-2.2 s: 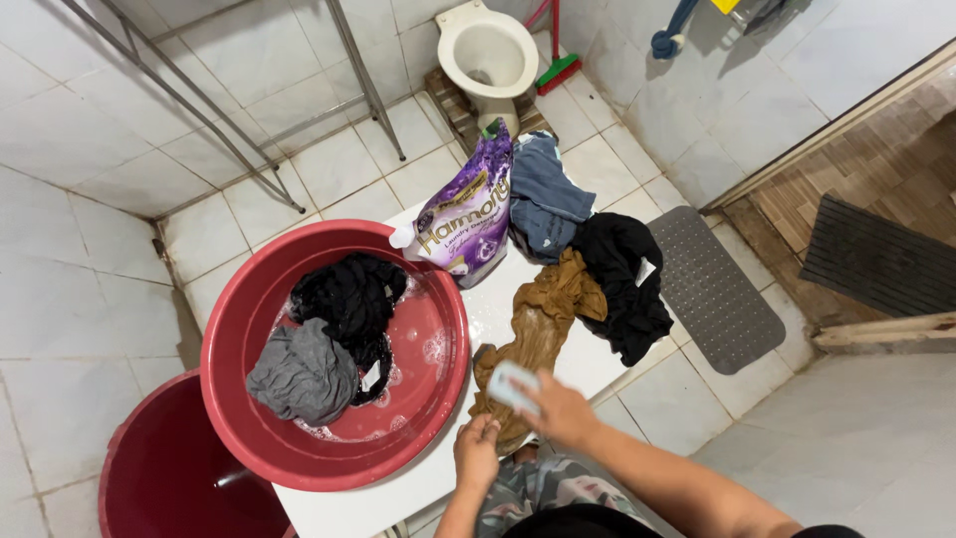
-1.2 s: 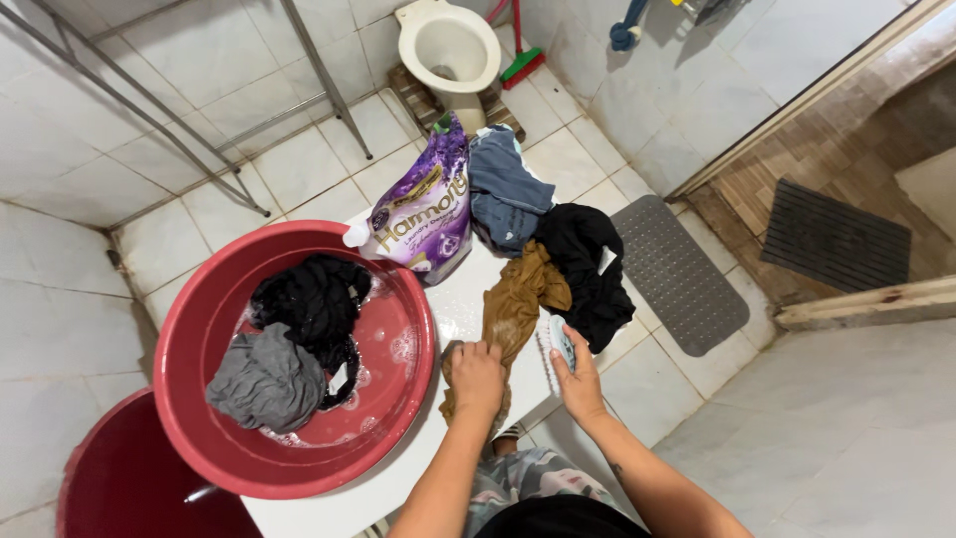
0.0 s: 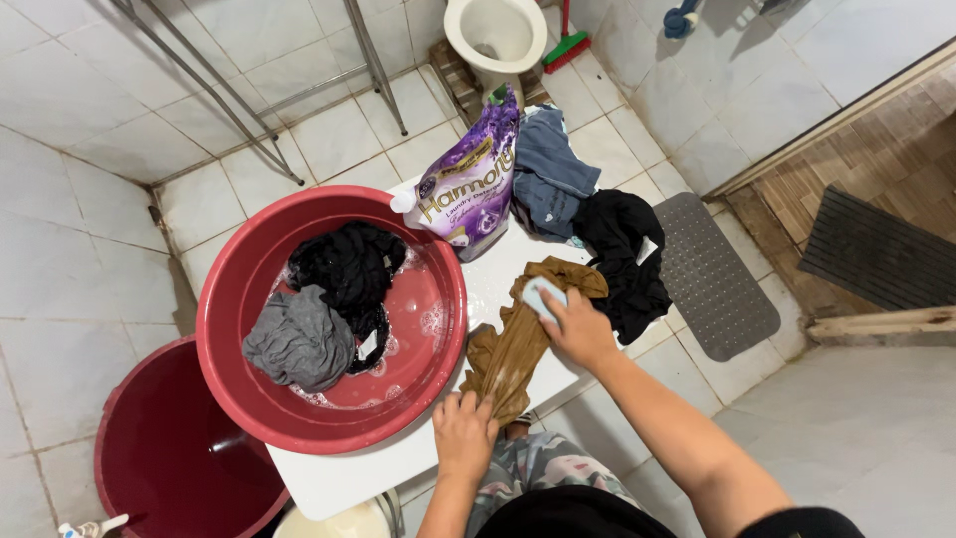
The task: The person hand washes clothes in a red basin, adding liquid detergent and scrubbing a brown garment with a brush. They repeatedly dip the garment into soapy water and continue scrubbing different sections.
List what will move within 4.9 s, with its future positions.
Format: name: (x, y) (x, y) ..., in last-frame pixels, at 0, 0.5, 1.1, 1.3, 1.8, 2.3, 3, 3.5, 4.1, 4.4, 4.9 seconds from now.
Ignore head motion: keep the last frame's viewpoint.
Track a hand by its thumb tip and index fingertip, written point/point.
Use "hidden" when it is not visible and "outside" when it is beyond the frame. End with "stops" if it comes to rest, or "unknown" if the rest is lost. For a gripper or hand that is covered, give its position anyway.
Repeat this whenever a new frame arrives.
light blue scrub brush: (544, 299) (541, 300) (549, 311) (538, 308) (508, 355) (515, 356) (553, 291) stops
brown garment: (520, 338) (520, 341) (522, 327) (520, 334) (520, 325) (518, 326) (494, 365) (475, 381) stops
gray garment: (299, 339) (299, 339) (299, 339) (299, 339) (299, 339) (299, 339) (299, 339) (276, 338) (314, 310) (328, 312) (351, 335)
left hand: (492, 420)/(489, 398) (493, 417)/(488, 402) (513, 340)/(504, 336) (514, 337)/(508, 336) (498, 384)/(490, 377) (490, 386)/(483, 376) (475, 404)/(468, 389) (299, 359)/(289, 340) (272, 326)/(271, 304) (292, 340)/(286, 321) (341, 380)/(317, 357)
right hand: (537, 328)/(533, 296) (538, 326)/(536, 294) (549, 327)/(559, 292) (539, 322)/(552, 287) (514, 380)/(505, 343) (519, 371)/(514, 336) (494, 321)/(486, 305) (378, 376)/(371, 355) (342, 343)/(335, 297) (386, 317)/(363, 279) (383, 370)/(379, 356)

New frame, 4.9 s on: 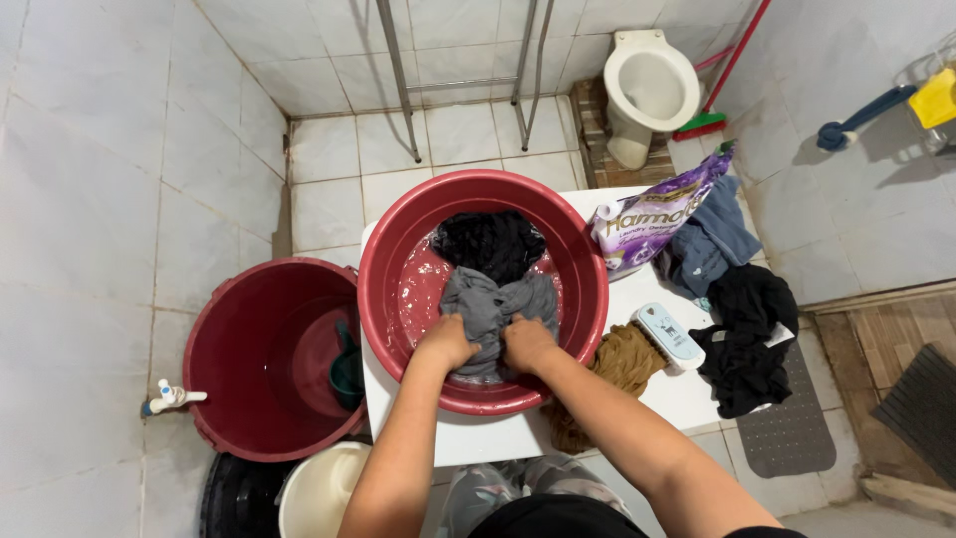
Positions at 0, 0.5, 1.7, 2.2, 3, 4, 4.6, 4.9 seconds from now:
light blue scrub brush: (669, 336) (669, 336) hidden hidden hidden (622, 349) (645, 324) (629, 355)
brown garment: (615, 374) (615, 374) (615, 374) (615, 374) (615, 374) (635, 364) stops
gray garment: (496, 311) (546, 299) (719, 318) (715, 316) (508, 230) (480, 309) stops
left hand: (481, 348)/(460, 320) (551, 345)/(522, 251) (731, 322)/(711, 278) (716, 301)/(704, 273) (515, 225)/(477, 206) (610, 392)/(601, 386) stops
right hand: (511, 353)/(509, 339) (583, 317)/(562, 293) (740, 315)/(709, 302) (725, 306)/(707, 292) (639, 263)/(640, 254) (656, 366)/(653, 345) (665, 342)/(671, 316) (657, 377)/(661, 344)

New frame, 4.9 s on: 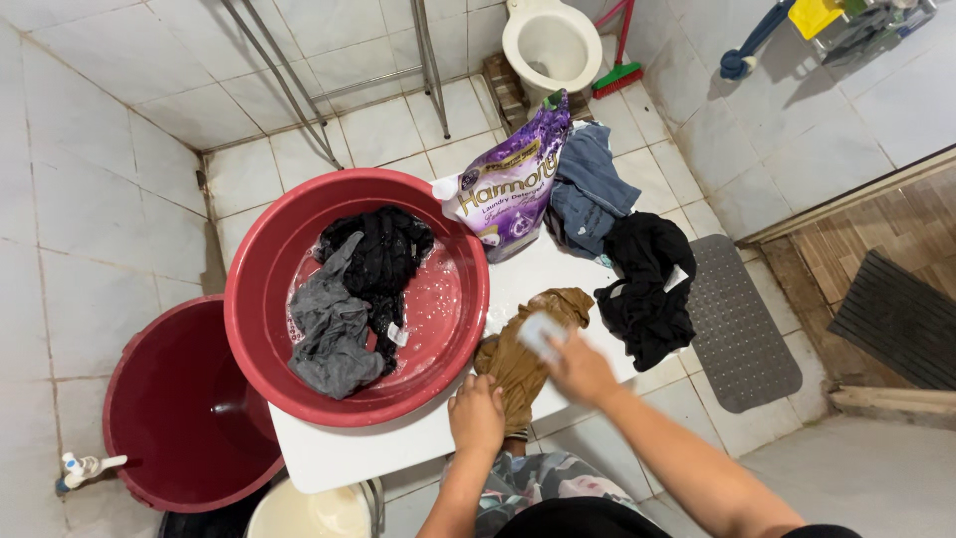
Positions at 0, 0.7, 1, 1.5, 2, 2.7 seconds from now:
light blue scrub brush: (544, 336) (531, 339) (567, 309) (555, 307) (539, 304) (580, 349)
left hand: (499, 390)/(491, 383) (497, 388)/(489, 380) (498, 391)/(492, 384) (500, 389)/(492, 382) (500, 388)/(492, 381) (531, 362)/(527, 354)
right hand: (542, 360)/(540, 326) (532, 365)/(536, 335) (558, 328)/(564, 304) (550, 325)/(556, 300) (534, 326)/(538, 297) (577, 356)/(571, 331)

